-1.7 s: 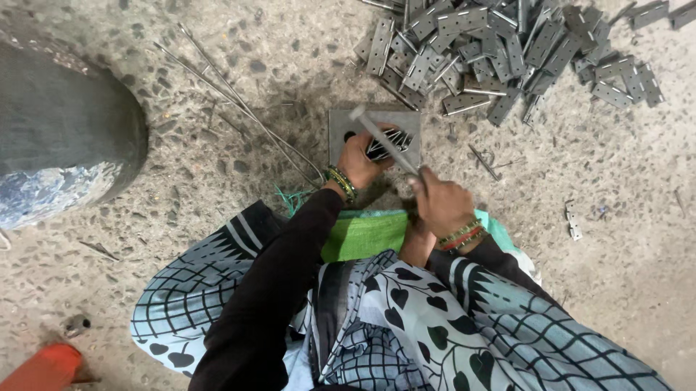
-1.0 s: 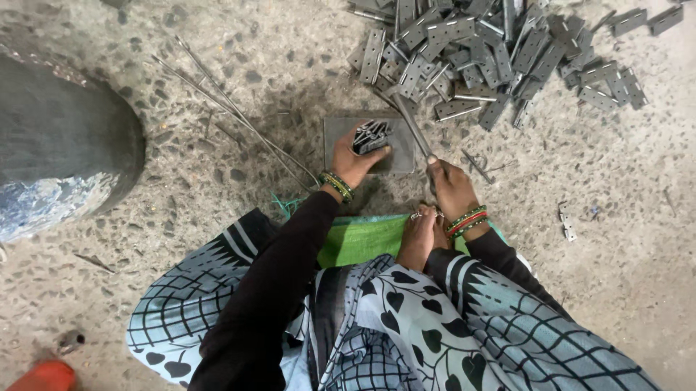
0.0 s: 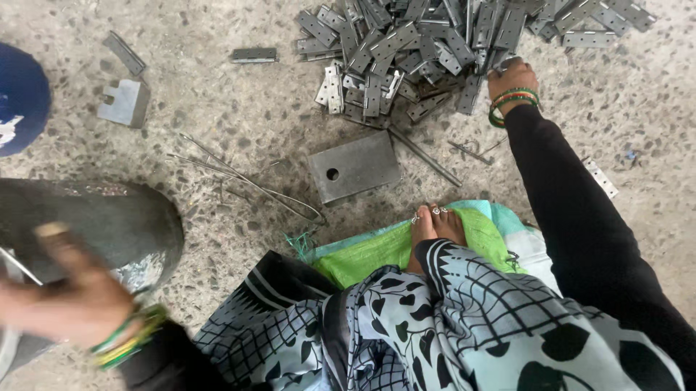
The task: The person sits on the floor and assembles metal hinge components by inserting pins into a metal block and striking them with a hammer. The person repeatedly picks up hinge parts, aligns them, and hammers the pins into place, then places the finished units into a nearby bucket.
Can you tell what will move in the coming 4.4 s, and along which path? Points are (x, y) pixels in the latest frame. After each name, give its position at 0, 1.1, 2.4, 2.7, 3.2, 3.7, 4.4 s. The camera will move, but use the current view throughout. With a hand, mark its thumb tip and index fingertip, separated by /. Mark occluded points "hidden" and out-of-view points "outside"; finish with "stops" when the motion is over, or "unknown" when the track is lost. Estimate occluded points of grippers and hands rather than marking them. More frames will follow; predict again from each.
bunch of steel hinges: hidden (346, 180) (340, 182) (333, 180) (331, 183) (331, 183) (337, 182)
steel hinge: (469, 95) (488, 81) (364, 168) hidden hidden hidden hidden
steel hinge: hidden hidden hidden (437, 46) (415, 130) (381, 145) (361, 172)
left hand: (60, 210)/(18, 192) (347, 169)/(350, 171) (345, 174)/(344, 166) (339, 173)/(340, 168) (340, 171)/(335, 168) (339, 172)/(339, 171) (349, 175)/(344, 168)
right hand: (491, 71)/(511, 68) (474, 96)/(508, 72) (369, 173)/(365, 167) (435, 73)/(432, 44) (414, 111)/(409, 120) (389, 153)/(388, 160) (374, 161)/(375, 163)

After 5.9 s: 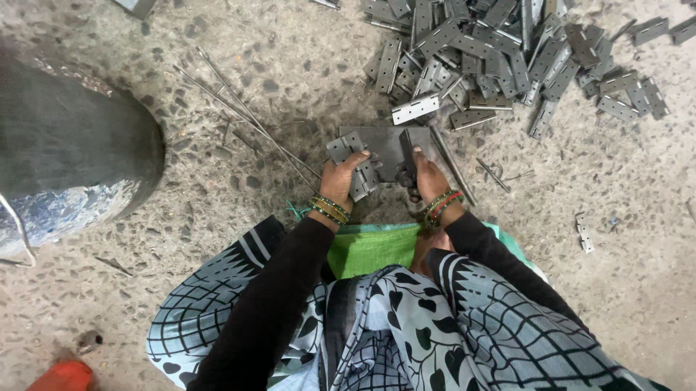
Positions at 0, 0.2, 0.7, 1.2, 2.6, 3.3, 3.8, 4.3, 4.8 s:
steel rod used as a hammer: (452, 165) (452, 165) (452, 165) (452, 165) (452, 165) (452, 165) (452, 165) (443, 149) (456, 151)
bunch of steel hinges: (353, 164) (353, 163) (354, 162) (352, 165) (366, 149) (373, 147) (368, 150) (379, 150) (385, 153)
steel hinge: (408, 150) (411, 141) (380, 164) (388, 166) (411, 142) (401, 155) (392, 146) hidden hidden
left hand: (363, 153)/(361, 148) (367, 153)/(364, 150) (381, 157)/(359, 156) (372, 164)/(364, 166) (362, 136)/(355, 140) (389, 144)/(363, 147) (388, 138)/(386, 154) (386, 139)/(364, 146) (396, 169)/(389, 141)
right hand: (415, 146)/(413, 164) (424, 153)/(417, 164) (395, 167)/(396, 167) (405, 161)/(404, 165) (415, 132)/(424, 145) (404, 148)/(407, 143) (406, 162)/(407, 136) (452, 167)/(468, 147) (469, 147)/(464, 156)

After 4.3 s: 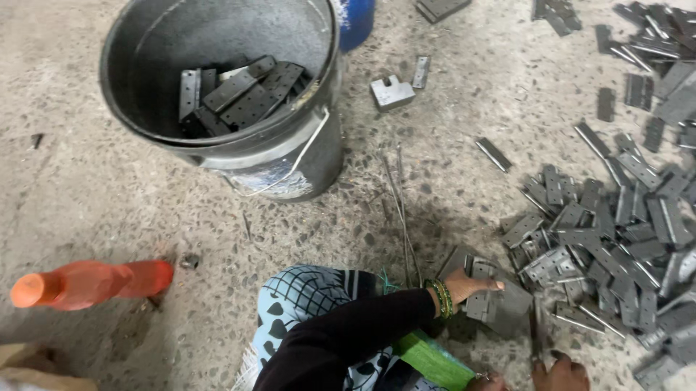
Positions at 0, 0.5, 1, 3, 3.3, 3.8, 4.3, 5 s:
steel rod used as a hammer: (536, 331) (563, 338) (493, 294) (535, 354) stops
steel hinge: hidden hidden hidden hidden hidden (607, 250) (554, 294) (490, 276)
left hand: (496, 285)/(466, 276) (492, 312)/(500, 288) (488, 312)/(499, 293) unknown
right hand: (530, 353)/(555, 349) (568, 347)/(560, 350) (489, 334)/(483, 340) (539, 379)/(550, 385) (570, 326)/(581, 324) (568, 257)/(587, 242) (551, 306)/(538, 305) (498, 299)/(489, 297)

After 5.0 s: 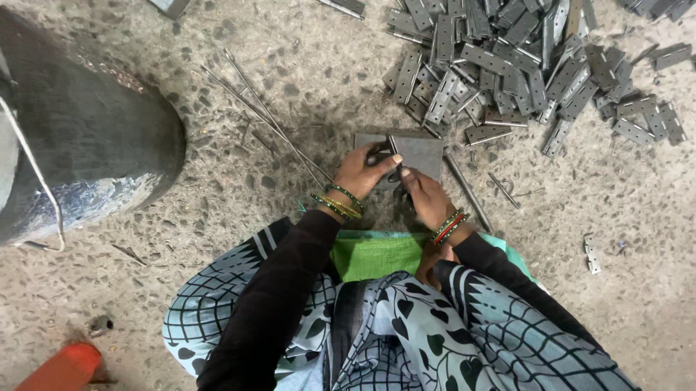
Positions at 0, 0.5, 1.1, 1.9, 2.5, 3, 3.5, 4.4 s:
steel hinge: (394, 154) (400, 164) (402, 162) (361, 147) hidden hidden hidden hidden
steel hinge: hidden hidden hidden (442, 100) (473, 98) (417, 142) (394, 161) (370, 150)
left hand: (399, 159)/(387, 148) (392, 161)/(389, 145) (382, 156)/(374, 142) (364, 139)/(359, 135) (363, 136)/(359, 138) (379, 146)/(365, 146) (393, 160)/(375, 156) (367, 143)/(366, 144)
right hand: (410, 173)/(406, 172) (416, 172)/(416, 189) (423, 164)/(424, 187) (423, 118)/(458, 100) (465, 136)/(459, 121) (420, 165)/(421, 160) (401, 179)/(401, 172) (390, 149)/(389, 145)

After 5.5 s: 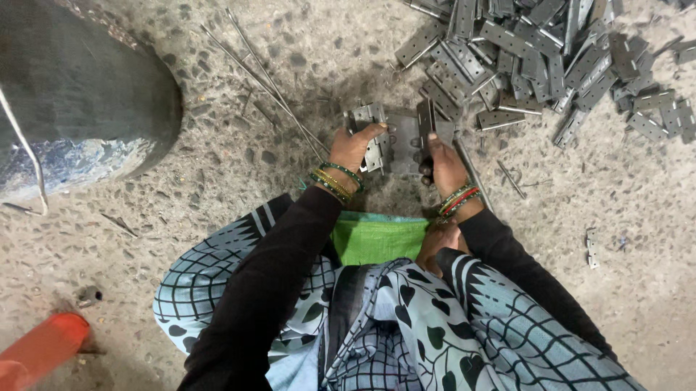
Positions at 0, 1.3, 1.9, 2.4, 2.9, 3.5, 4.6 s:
bunch of steel hinges: (370, 137) (381, 145) (381, 139) (373, 134) stops
steel hinge: (427, 122) (406, 110) (392, 124) hidden hidden hidden hidden
steel hinge: hidden hidden hidden (473, 78) (569, 45) (429, 137) hidden
left hand: (380, 125)/(374, 124) (394, 132)/(394, 129) (386, 126)/(396, 117) (379, 122)/(380, 119) (386, 122)/(383, 116) (389, 127)/(382, 126) (382, 121)/(383, 119)
right hand: (434, 131)/(420, 141) (419, 127)/(418, 118) (399, 134)/(410, 115) (451, 101)/(471, 78) (546, 69)/(579, 52) (430, 151)/(449, 134) (442, 103)/(458, 84)

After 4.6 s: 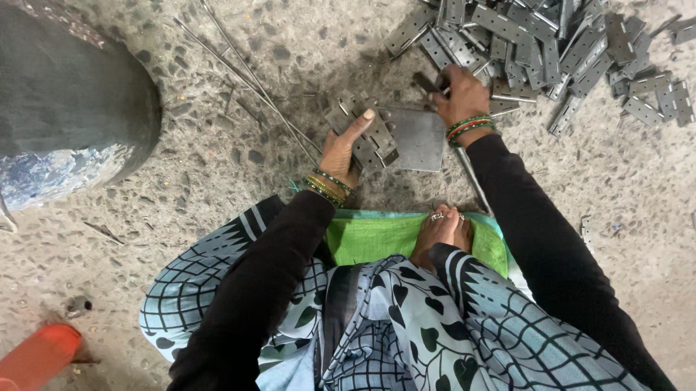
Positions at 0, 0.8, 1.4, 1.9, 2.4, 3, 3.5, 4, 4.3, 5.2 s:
bunch of steel hinges: (363, 133) (365, 138) (362, 133) (359, 130) (352, 128) (357, 134) (354, 136) (354, 133) (350, 139) (356, 135)
steel hinge: (430, 87) (421, 126) (383, 144) hidden hidden hidden hidden hidden hidden hidden
steel hinge: hidden hidden hidden hidden (457, 81) (435, 105) (411, 130) (471, 104) (405, 140) (405, 130)
left hand: (370, 115)/(372, 112) (371, 116)/(366, 113) (368, 123)/(357, 118) (370, 124)/(367, 111) (365, 115)/(359, 107) (368, 123)/(364, 118) (369, 124)/(364, 118) (367, 121)/(362, 119) (367, 123)/(361, 121) (366, 114)/(341, 122)
right hand: (433, 93)/(448, 73) (429, 144)/(437, 124) (388, 158)/(389, 137) (432, 6)/outside (443, 91)/(451, 74) (423, 140)/(423, 140) (410, 150)/(430, 133) (457, 121)/(476, 87) (414, 158)/(425, 130) (398, 147)/(418, 129)

